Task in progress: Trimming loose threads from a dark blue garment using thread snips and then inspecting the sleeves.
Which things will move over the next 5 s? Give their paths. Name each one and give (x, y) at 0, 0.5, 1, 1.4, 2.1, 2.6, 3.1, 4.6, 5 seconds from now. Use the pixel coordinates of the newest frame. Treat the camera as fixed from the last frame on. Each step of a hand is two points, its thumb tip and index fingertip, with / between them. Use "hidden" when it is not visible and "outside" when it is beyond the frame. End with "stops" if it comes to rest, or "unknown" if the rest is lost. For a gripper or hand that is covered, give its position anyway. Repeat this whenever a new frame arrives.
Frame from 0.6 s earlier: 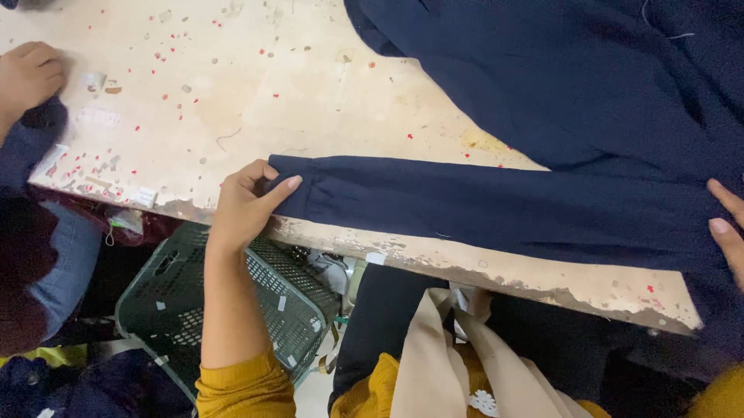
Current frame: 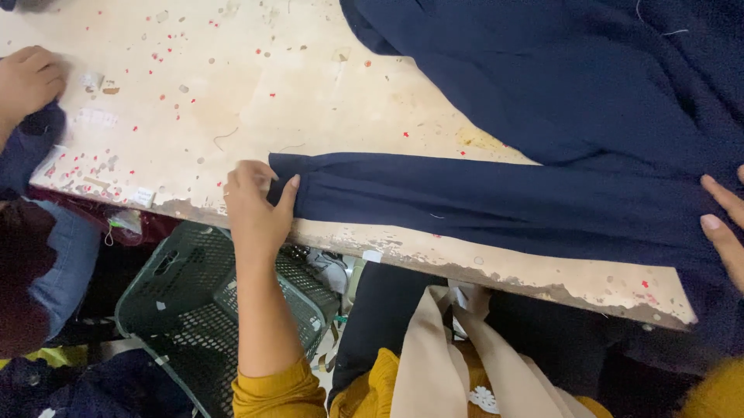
dark blue garment: (616, 116) (736, 128) outside (740, 139) (725, 137) (715, 137) (724, 137) (730, 139) (730, 139)
left hand: (295, 181)/(272, 177) (474, 231)/(479, 179) (576, 283)/(560, 229) (536, 311)/(604, 322) (561, 304)/(572, 256) (549, 264)/(522, 270) (564, 279)/(506, 283) (548, 266)/(490, 286) (541, 257)/(485, 279)

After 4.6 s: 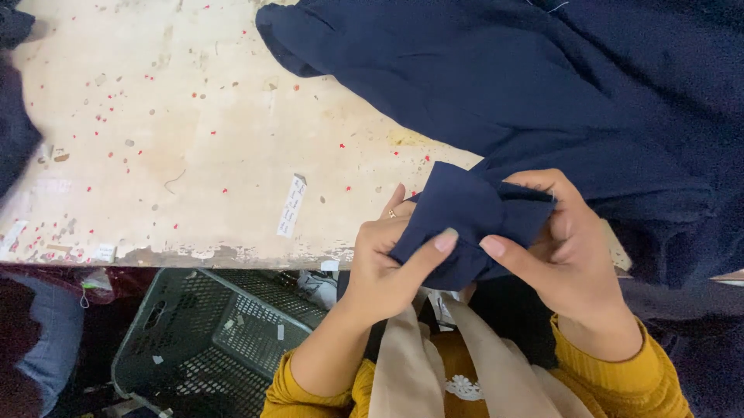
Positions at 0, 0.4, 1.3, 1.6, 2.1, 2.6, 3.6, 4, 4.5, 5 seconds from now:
dark blue garment: (564, 95) (563, 95) (556, 96) (562, 98) (564, 99) (569, 68) (552, 62) stops
left hand: (448, 236)/(407, 265) (440, 229)/(401, 259) (426, 261)/(433, 259) (431, 224)/(426, 237) (422, 138)/(424, 164) (396, 94)/(422, 104) (442, 124)/(436, 117) (445, 121)/(439, 113) (451, 129)/(443, 111) (451, 135)/(439, 111)
right hand: (485, 237)/(504, 188) (480, 240)/(499, 193) (498, 277)/(476, 271) (481, 203)/(491, 184) (455, 144)/(463, 104) (460, 103)/(475, 62) (467, 106)/(473, 69) (477, 108)/(478, 76) (466, 111)/(477, 77) (470, 105)/(476, 77)

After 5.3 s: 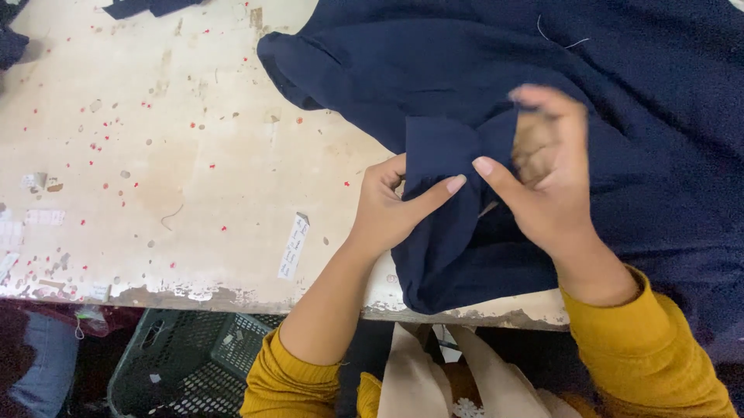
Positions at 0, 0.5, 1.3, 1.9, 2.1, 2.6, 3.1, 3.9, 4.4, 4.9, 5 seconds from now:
dark blue garment: (591, 128) (591, 122) (586, 123) (583, 127) (580, 126) (566, 125) (589, 131) (601, 158) (602, 158) (591, 154) (590, 154)
left hand: (461, 185)/(451, 176) (461, 193)/(464, 181) (455, 187)/(452, 180) (466, 199)/(457, 182) (443, 203)/(433, 211) (425, 207)/(411, 213) (463, 290)/(455, 218) (475, 264)/(427, 214) (468, 263)/(423, 217) (451, 259)/(409, 217) (452, 259)/(408, 217)
right hand: (481, 162)/(517, 104) (465, 179)/(466, 178) (496, 156)/(511, 112) (476, 173)/(495, 120) (481, 235)/(481, 227) (481, 222)/(476, 235) (544, 197)/(574, 150) (504, 243)/(528, 192) (505, 247)/(527, 196) (505, 247)/(534, 194) (505, 247)/(534, 193)

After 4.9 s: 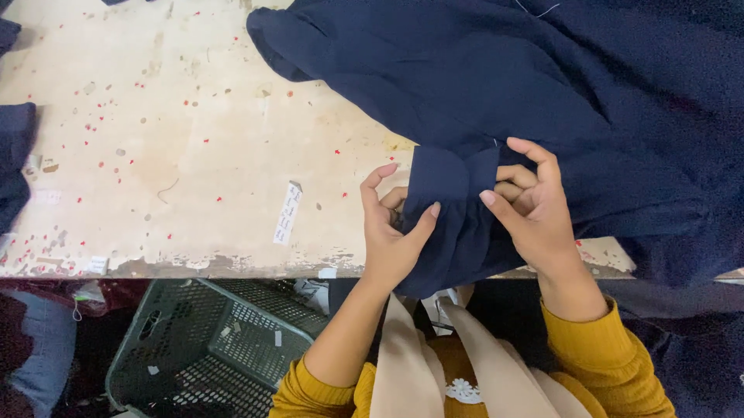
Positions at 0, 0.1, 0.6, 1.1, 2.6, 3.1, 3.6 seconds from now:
dark blue garment: (558, 98) (558, 97) (553, 103) (544, 97) (531, 85) stops
left hand: (436, 208)/(395, 171) (436, 207)/(394, 170) (494, 291)/(472, 217) (478, 300)/(478, 222) (498, 284)/(467, 197) stops
right hand: (485, 196)/(510, 143) (486, 195)/(511, 143) (477, 196)/(467, 164) (473, 193)/(454, 160) unknown

